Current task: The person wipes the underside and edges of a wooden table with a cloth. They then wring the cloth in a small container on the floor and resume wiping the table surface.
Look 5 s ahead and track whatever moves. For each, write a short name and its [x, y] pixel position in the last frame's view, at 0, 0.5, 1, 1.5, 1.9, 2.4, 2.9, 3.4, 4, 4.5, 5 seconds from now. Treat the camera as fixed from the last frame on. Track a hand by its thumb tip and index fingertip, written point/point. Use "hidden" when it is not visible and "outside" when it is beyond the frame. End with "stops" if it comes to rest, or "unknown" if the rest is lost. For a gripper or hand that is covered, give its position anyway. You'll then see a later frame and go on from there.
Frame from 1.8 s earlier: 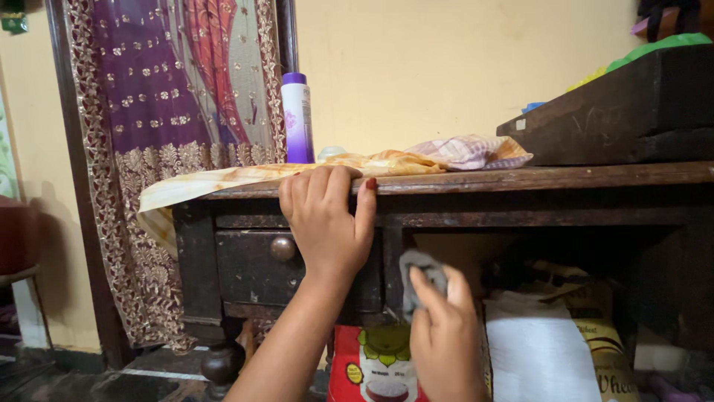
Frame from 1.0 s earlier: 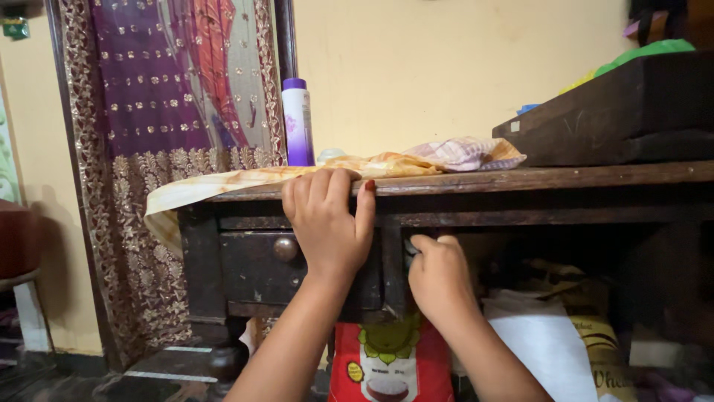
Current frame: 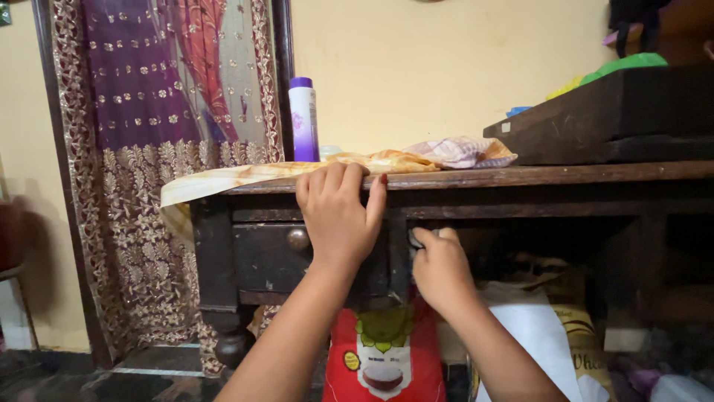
small grey cleaning cloth: [417, 238] [424, 244] [424, 270] [424, 291] [426, 253] [425, 242] [424, 295] [419, 240] [418, 240] [425, 242] [426, 244]
right hand: [423, 250]/[415, 231] [429, 264]/[416, 234] [422, 245]/[423, 251] [427, 314]/[419, 284] [429, 275]/[419, 248] [432, 266]/[421, 240] [431, 321]/[422, 291] [427, 253]/[420, 237] [424, 250]/[416, 234] [428, 260]/[418, 236] [432, 270]/[417, 235]

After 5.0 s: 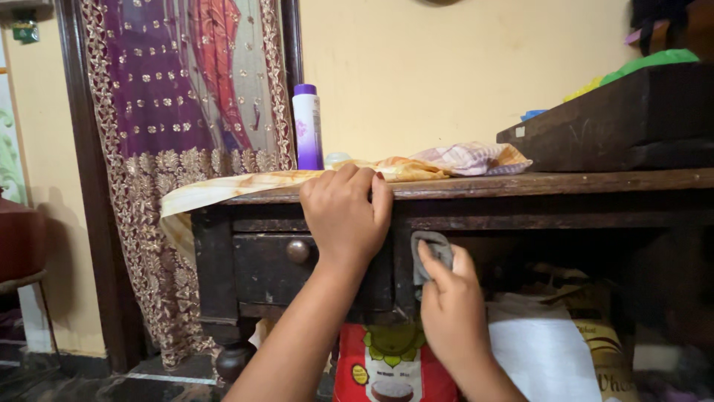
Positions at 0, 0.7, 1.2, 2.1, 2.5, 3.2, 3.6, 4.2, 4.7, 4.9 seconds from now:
small grey cleaning cloth: [431, 255] [432, 259] [433, 258] [431, 258] [431, 259] [430, 263] [430, 263] [432, 265] [427, 295] [418, 262]
right hand: [437, 282]/[421, 244] [439, 287]/[426, 255] [437, 275]/[429, 252] [431, 254]/[429, 253] [429, 273]/[420, 246] [434, 274]/[419, 240] [434, 279]/[419, 243] [436, 280]/[425, 251] [432, 321]/[418, 280] [429, 266]/[423, 248]

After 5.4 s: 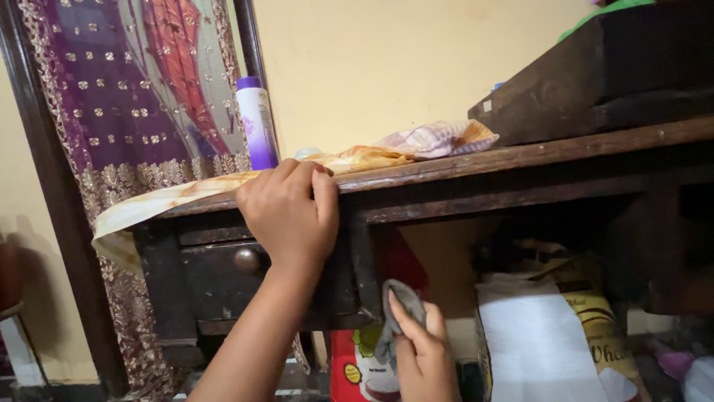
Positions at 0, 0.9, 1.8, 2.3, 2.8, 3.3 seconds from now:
small grey cleaning cloth: [400, 310] [392, 267] [391, 265] [391, 265] hidden hidden
right hand: [406, 336]/[391, 293] [400, 277]/[389, 254] [396, 218]/[390, 202] [397, 272]/[388, 254] [402, 230]/[395, 219] [399, 212]/[393, 208]

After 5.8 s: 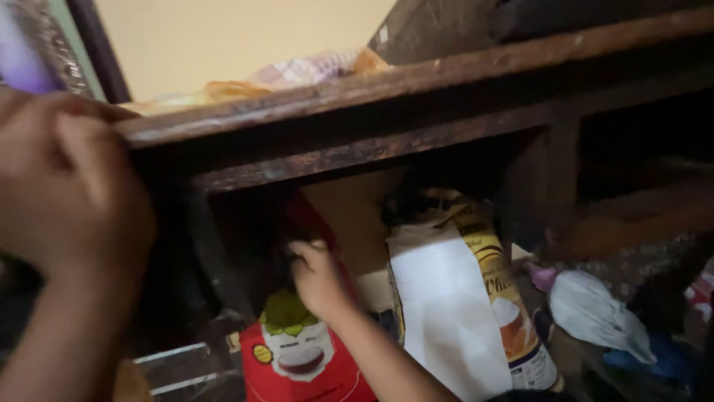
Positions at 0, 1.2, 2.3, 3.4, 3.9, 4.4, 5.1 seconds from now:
small grey cleaning cloth: [289, 257] outside hidden outside outside outside outside
left hand: [54, 128]/[89, 146] outside outside outside outside outside outside
right hand: [297, 262]/[285, 241] outside outside outside outside outside outside

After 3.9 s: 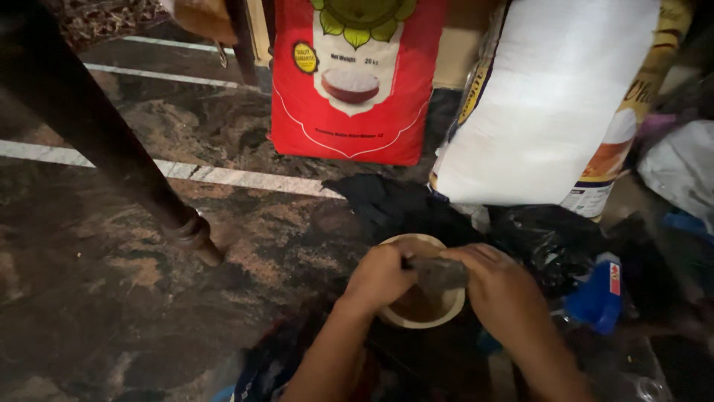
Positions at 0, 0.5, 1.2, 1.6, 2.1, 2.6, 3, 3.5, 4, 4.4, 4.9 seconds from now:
small grey cleaning cloth: [436, 274] [406, 270] [428, 255] [424, 255] [427, 258] [429, 261] [432, 264] [430, 290] [425, 282] [421, 276] [437, 253]
left hand: [415, 274]/[419, 253] [406, 254]/[407, 244] [448, 254]/[437, 241] [444, 246]/[443, 248] [431, 238]/[435, 249] [431, 234]/[433, 244] [430, 235]/[437, 234] [427, 290]/[438, 270] [412, 291]/[410, 278] [419, 277]/[425, 261] [417, 231]/[446, 219]
right hand: [469, 272]/[445, 254] [423, 285]/[424, 265] [409, 267]/[418, 245] [409, 265]/[413, 256] [406, 271]/[408, 263] [406, 270]/[408, 262] [426, 263]/[438, 240] [433, 287]/[437, 278] [428, 292]/[426, 260] [425, 283]/[428, 252] [448, 276]/[427, 277]

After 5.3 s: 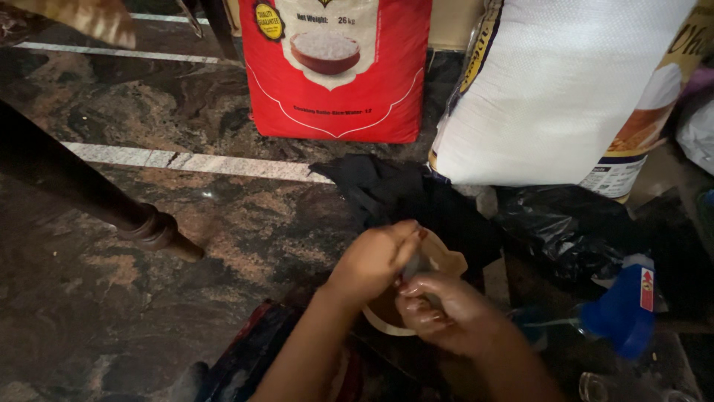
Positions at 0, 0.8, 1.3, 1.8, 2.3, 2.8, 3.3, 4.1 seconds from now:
small grey cleaning cloth: [416, 269] [410, 254] [405, 257] [411, 241] [409, 269] [391, 249] [387, 243] [394, 264]
left hand: [416, 236]/[414, 239] [403, 213]/[408, 226] [414, 225]/[420, 241] [420, 236]/[421, 237] [405, 226]/[409, 235] [372, 201]/[378, 220] [361, 199]/[368, 222] [371, 205]/[381, 231]
right hand: [409, 286]/[402, 284] [401, 275]/[405, 260] [412, 289]/[392, 288] [410, 256]/[418, 243] [406, 284]/[418, 246] [484, 243]/[487, 263] [455, 237]/[448, 250] [403, 286]/[405, 262]

